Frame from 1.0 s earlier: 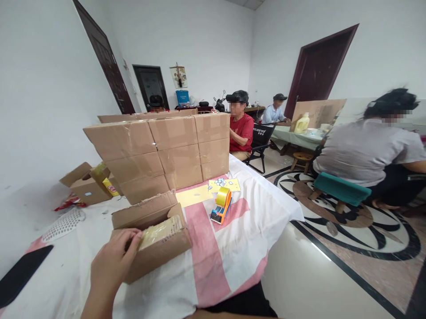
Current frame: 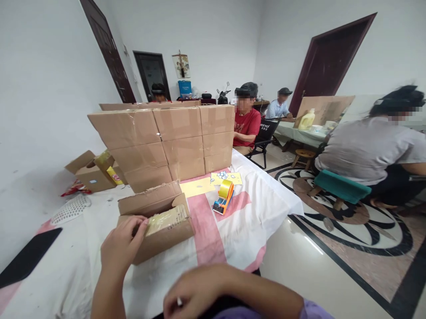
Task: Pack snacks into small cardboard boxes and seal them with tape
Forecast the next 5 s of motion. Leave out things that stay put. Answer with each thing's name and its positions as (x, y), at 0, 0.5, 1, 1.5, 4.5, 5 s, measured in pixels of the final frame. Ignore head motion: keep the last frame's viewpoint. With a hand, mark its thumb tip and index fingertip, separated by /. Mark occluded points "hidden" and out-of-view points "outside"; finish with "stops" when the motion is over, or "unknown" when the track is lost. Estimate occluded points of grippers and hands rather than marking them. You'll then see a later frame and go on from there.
orange and blue tape dispenser with yellow roll: (224, 197) (224, 197) (221, 197) (224, 197) (215, 204) (216, 205)
left hand: (146, 220)/(145, 228) (147, 217)/(132, 211) (148, 219)/(150, 215) (149, 220)/(155, 216) unknown
right hand: (168, 305)/(172, 302) (177, 194)/(174, 186) (217, 189)/(219, 184) (223, 190)/(227, 191) (214, 197)/(215, 198) (217, 195)/(216, 194)

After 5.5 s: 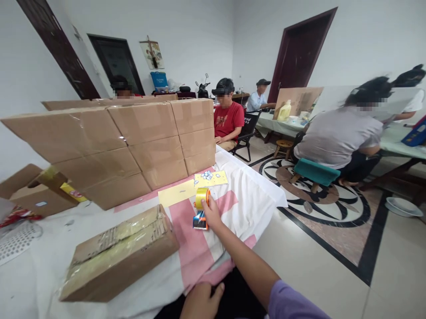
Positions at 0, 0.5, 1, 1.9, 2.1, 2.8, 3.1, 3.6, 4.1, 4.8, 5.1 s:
orange and blue tape dispenser with yellow roll: (201, 208) (202, 208) (202, 208) (197, 210) (195, 212) (195, 212) stops
left hand: (217, 283)/(216, 285) (204, 220)/(199, 216) (198, 216)/(200, 218) (201, 226)/(202, 231) (199, 228)/(201, 233) (202, 229)/(203, 236) (204, 231)/(203, 236) (204, 232)/(203, 237) (203, 237)/(203, 241) (203, 240)/(203, 244) (205, 240)/(205, 244)

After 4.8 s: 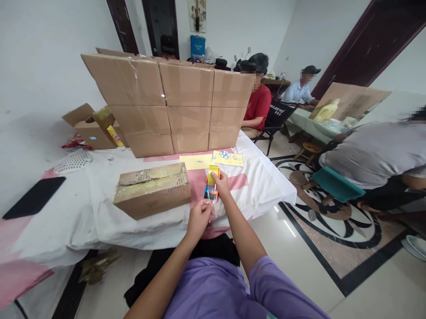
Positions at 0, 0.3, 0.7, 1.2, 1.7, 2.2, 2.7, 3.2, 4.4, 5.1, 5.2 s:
orange and blue tape dispenser with yellow roll: (212, 183) (213, 183) (217, 183) (216, 186) (214, 192) (223, 179) (214, 175) stops
strip of clear tape: (211, 205) (213, 208) (212, 211) (209, 222) (216, 225) (178, 220) (174, 213) (164, 209) (137, 180) (143, 180) (143, 178)
left hand: (214, 204)/(212, 207) (215, 204)/(214, 207) (213, 210)/(212, 214) (210, 216)/(210, 221) (214, 221)/(217, 225) (175, 211)/(178, 210) (169, 207)/(172, 207) (158, 209)/(164, 207) (126, 194)/(123, 187) (140, 199)/(144, 193) (140, 198)/(144, 192)
right hand: (211, 172)/(212, 175) (214, 173)/(212, 173) (223, 174)/(219, 172) (234, 173)/(228, 173) (230, 174)/(217, 178) (234, 165)/(226, 167) (206, 179)/(207, 177) (162, 208)/(166, 209) (147, 170)/(155, 176) (147, 179)/(155, 168) (146, 178)/(155, 164)

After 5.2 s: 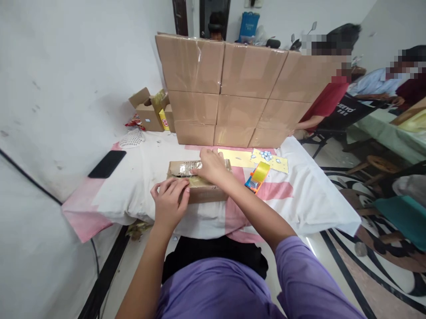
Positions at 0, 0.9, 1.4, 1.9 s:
strip of clear tape: (188, 167) (199, 169) stops
small blue-edged white sticker: hidden (284, 162) (277, 162) (226, 186)
right hand: (192, 169)/(200, 156) (288, 162)/(283, 158) (274, 159)/(273, 162) (228, 185)/(226, 184)

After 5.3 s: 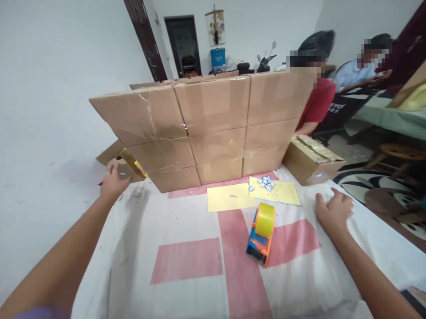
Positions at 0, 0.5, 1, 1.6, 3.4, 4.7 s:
small brown cardboard box: (123, 163) (117, 160) (77, 227) (162, 245) (158, 236) (161, 249)
red snack bag: (102, 183) (102, 183) (102, 183) (102, 183) hidden (164, 239)
left hand: (137, 171)/(122, 166) (121, 150)/(118, 152) (18, 257)/(25, 283) (96, 286)/(139, 256) unknown
right hand: (316, 194)/(330, 187) (312, 192)/(324, 187) (275, 229)/(273, 216) (187, 279)/(205, 211) (183, 265)/(203, 211) (184, 268)/(200, 213)

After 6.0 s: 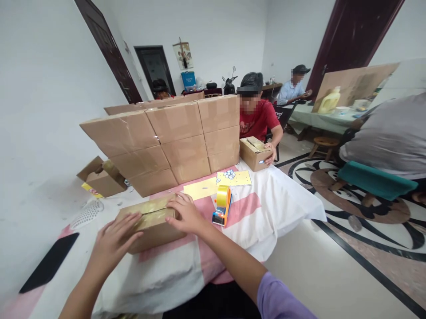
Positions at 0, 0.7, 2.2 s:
orange and blue tape dispenser with yellow roll: (222, 206) (219, 206) (219, 221)
right hand: (164, 221)/(164, 207) (218, 201)/(219, 201) (235, 204)/(228, 210)

